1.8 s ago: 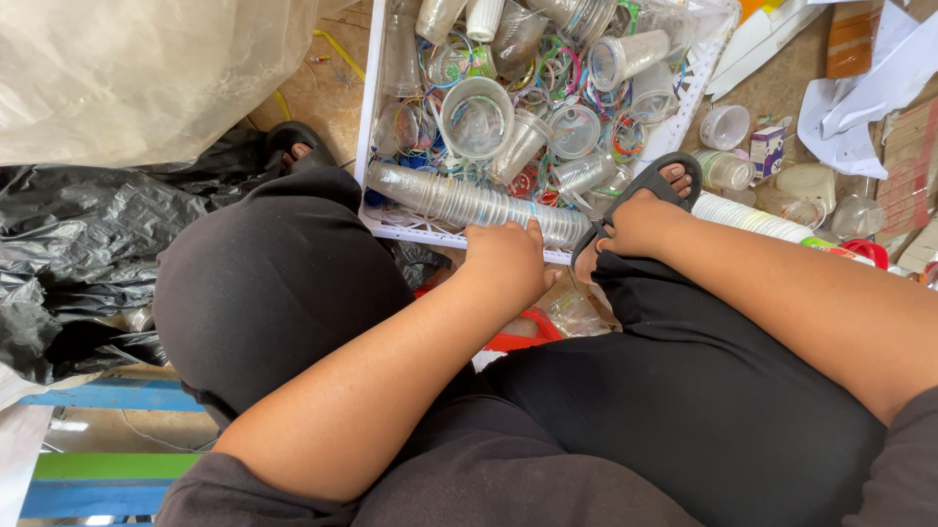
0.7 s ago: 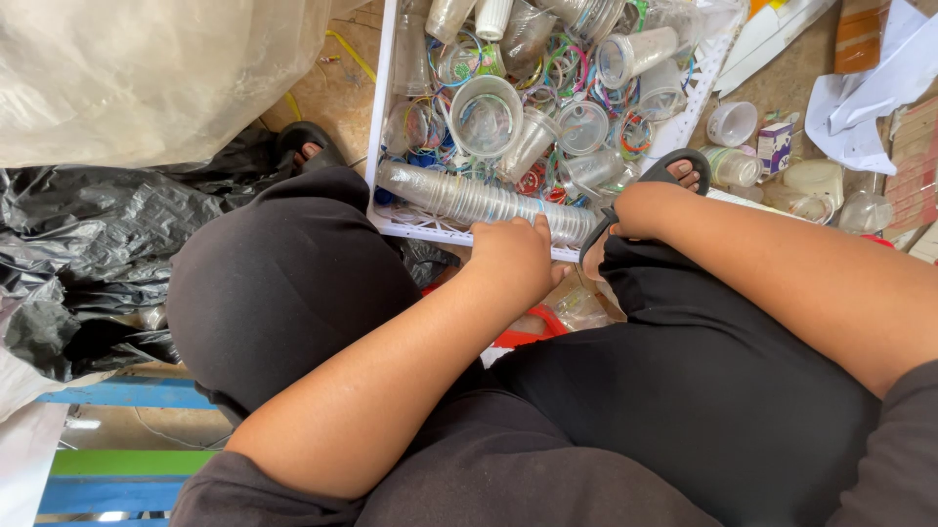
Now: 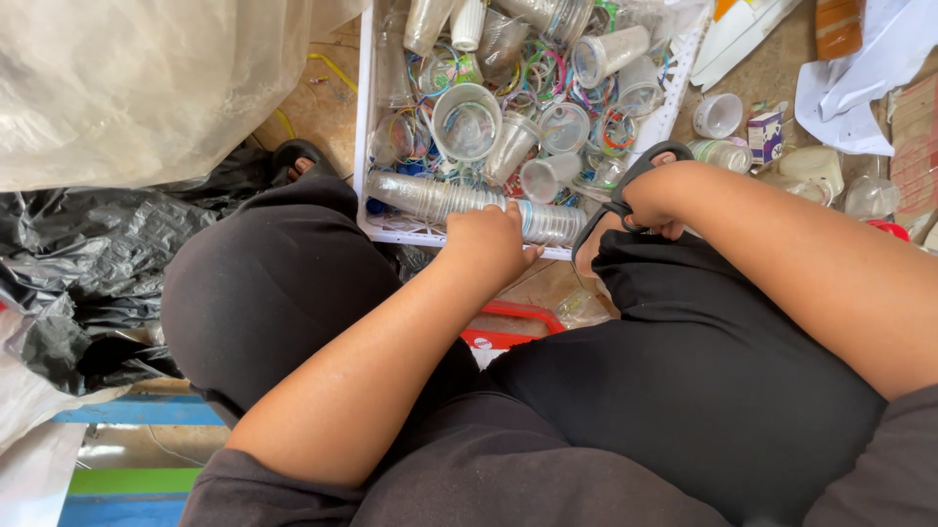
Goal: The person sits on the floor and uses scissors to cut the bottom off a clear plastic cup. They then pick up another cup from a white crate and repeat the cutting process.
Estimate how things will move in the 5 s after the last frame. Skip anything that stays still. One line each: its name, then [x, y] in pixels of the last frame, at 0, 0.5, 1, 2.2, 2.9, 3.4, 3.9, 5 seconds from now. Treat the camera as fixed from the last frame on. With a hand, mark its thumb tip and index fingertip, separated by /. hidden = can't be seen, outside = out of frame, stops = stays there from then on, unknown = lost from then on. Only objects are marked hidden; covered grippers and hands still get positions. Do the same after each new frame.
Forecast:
black-handled scissors: [611, 205] [587, 228] [588, 217] [572, 219] [600, 220] [585, 203] [578, 204] [779, 89]
clear ribbed plastic cup: [550, 177] [502, 174] [534, 176] [534, 176] [563, 200] [518, 172] [500, 198] [661, 149]
left hand: [532, 248]/[505, 205] [500, 225]/[486, 207] [489, 219]/[478, 209] [517, 246]/[512, 241] [515, 249]/[507, 240] [511, 208]/[481, 184] [475, 184]/[472, 179] [581, 131]/[605, 94]
right hand: [632, 220]/[649, 213] [616, 247]/[602, 250] [606, 243]/[609, 233] [569, 240]/[595, 226] [609, 233]/[637, 229] [614, 221]/[608, 216] [607, 232]/[591, 216] [742, 129]/[741, 102]

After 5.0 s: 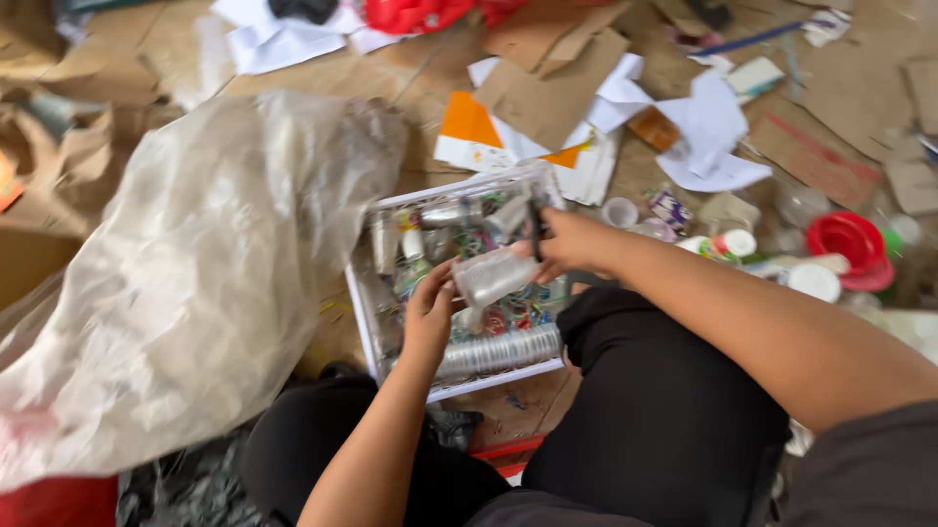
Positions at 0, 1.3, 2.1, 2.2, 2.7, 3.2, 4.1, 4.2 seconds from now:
black-handled scissors: [535, 222] [540, 199] [536, 204] [532, 206] [523, 223] [528, 206] [501, 236] [498, 231]
clear ribbed plastic cup: [494, 275] [504, 273] [503, 279] [499, 278] [486, 274] [489, 284] [489, 297] [485, 293]
left hand: [453, 285]/[458, 262] [480, 294]/[479, 287] [482, 304]/[479, 288] [479, 305]/[474, 286] [462, 298]/[470, 286] [466, 300]/[473, 295] [488, 304]/[491, 301] [488, 301]/[494, 301]
right hand: [521, 249]/[532, 234] [525, 241]/[538, 230] [530, 248]/[540, 231] [529, 251]/[539, 233] [522, 269]/[526, 238] [523, 261]/[525, 239] [505, 283]/[502, 259] [501, 285]/[499, 254]

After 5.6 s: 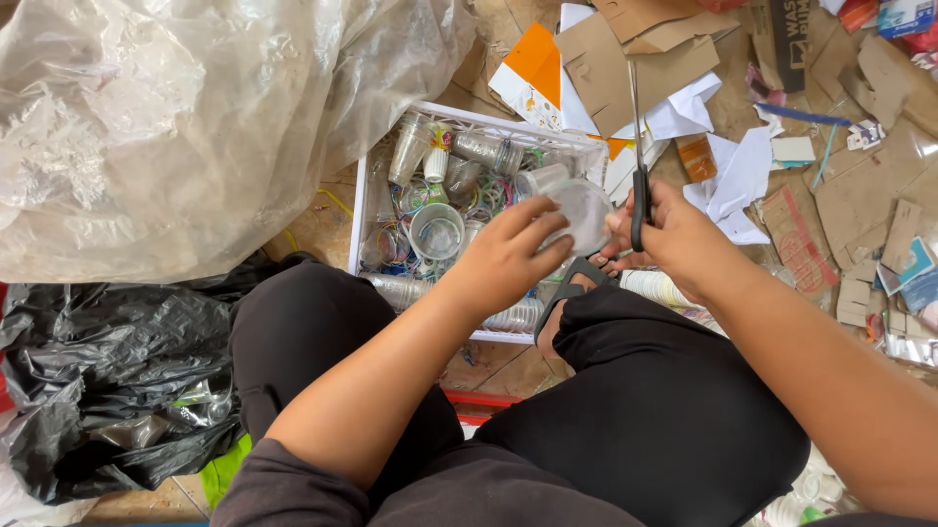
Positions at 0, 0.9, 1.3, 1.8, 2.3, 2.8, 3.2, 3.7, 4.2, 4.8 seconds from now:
black-handled scissors: [639, 167] [586, 208] [643, 171] [626, 182] [584, 247] [548, 276] [555, 257] [568, 254] [575, 247] [580, 252]
clear ribbed plastic cup: [572, 217] [552, 241] [565, 219] [530, 214] [478, 196] [501, 213] [510, 224] [514, 227] [522, 230] [520, 235]
left hand: [573, 237]/[571, 236] [567, 273]/[544, 203] [568, 289]/[526, 150] [567, 246]/[532, 177] [518, 204]/[484, 162] [551, 230]/[474, 187] [558, 240]/[485, 195] [561, 240]/[499, 192] [569, 241]/[506, 193] [569, 249]/[503, 196]
right hand: [614, 220]/[629, 208] [585, 258]/[596, 222] [617, 220]/[625, 204] [639, 213]/[581, 218] [578, 307]/[569, 283] [543, 330]/[543, 303] [542, 329]/[552, 285] [559, 318]/[568, 279] [566, 319]/[583, 272] [576, 332]/[584, 286]

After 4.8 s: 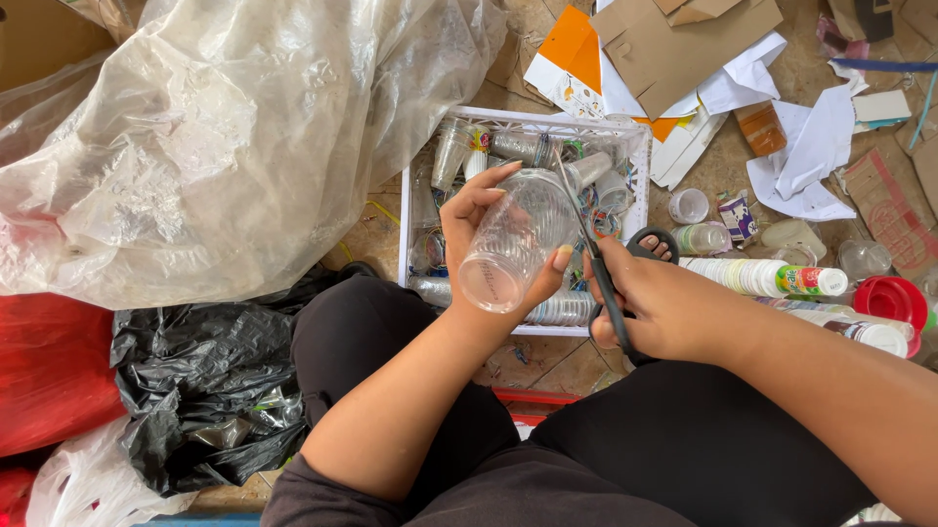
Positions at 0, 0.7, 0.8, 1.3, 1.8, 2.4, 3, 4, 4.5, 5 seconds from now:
black-handled scissors: [592, 249] [603, 252] [603, 255] [612, 259] [613, 265] [606, 256] [613, 254] [623, 259] [632, 256] [636, 260]
clear ribbed plastic cup: [517, 240] [522, 242] [523, 243] [525, 248] [523, 249] [505, 232] [519, 246] [534, 253] stops
left hand: [570, 251]/[498, 203] [570, 258]/[504, 201] [571, 262]/[505, 201] [567, 277]/[518, 206] [570, 287]/[503, 175] [565, 243]/[501, 156] [570, 249]/[519, 172] [571, 272]/[544, 176] [562, 288]/[542, 173] [554, 298]/[520, 174]
right hand: [589, 334]/[601, 283] [605, 319]/[625, 285] [602, 324]/[629, 291] [613, 332]/[635, 295] [622, 332]/[634, 303] [624, 319]/[631, 276] [611, 326]/[636, 282] [624, 346]/[635, 311] [636, 333]/[637, 294] [652, 342]/[652, 307]

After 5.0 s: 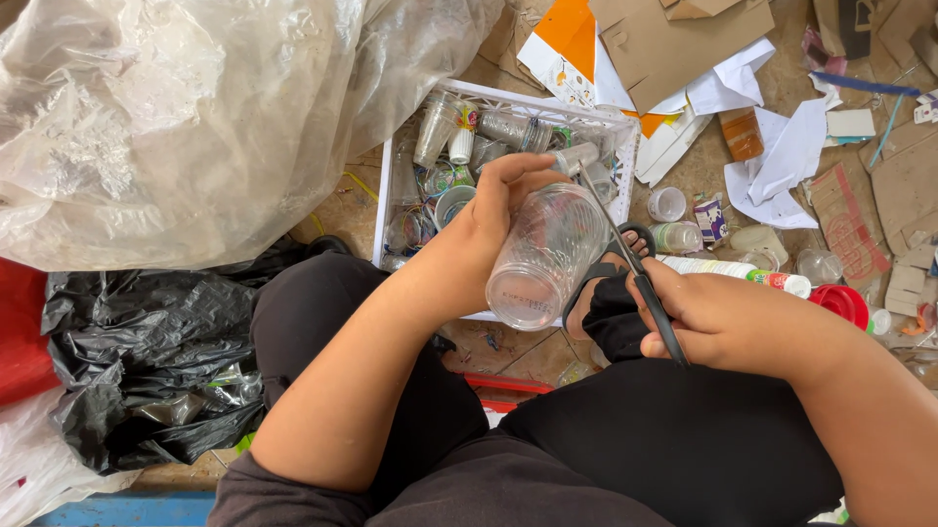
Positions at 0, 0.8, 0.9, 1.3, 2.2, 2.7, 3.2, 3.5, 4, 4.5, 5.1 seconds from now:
black-handled scissors: [635, 263] [642, 251] [640, 252] [628, 247] [613, 250] [628, 254] [615, 257] [616, 253] [558, 216] [568, 224] [570, 249]
clear ribbed plastic cup: [547, 255] [548, 226] [548, 224] [526, 199] [529, 229] [547, 236] [537, 226] [538, 234] [396, 190] [384, 177] [417, 205]
left hand: [559, 299]/[537, 163] [559, 267]/[542, 148] [566, 272]/[538, 143] [568, 244]/[511, 131] [582, 254]/[522, 162] [560, 263]/[536, 161] [586, 264]/[532, 174] [586, 265]/[525, 174] [441, 222]/[441, 221] [422, 213]/[422, 205] [479, 235]/[447, 169]
right hand: [645, 348]/[645, 312] [649, 335]/[660, 291] [646, 332]/[643, 278] [625, 322]/[643, 277] [601, 327]/[612, 288] [621, 336]/[629, 295] [618, 347]/[599, 297] [612, 344]/[602, 292] [589, 308]/[563, 263] [601, 305]/[560, 223] [565, 306]/[564, 258]

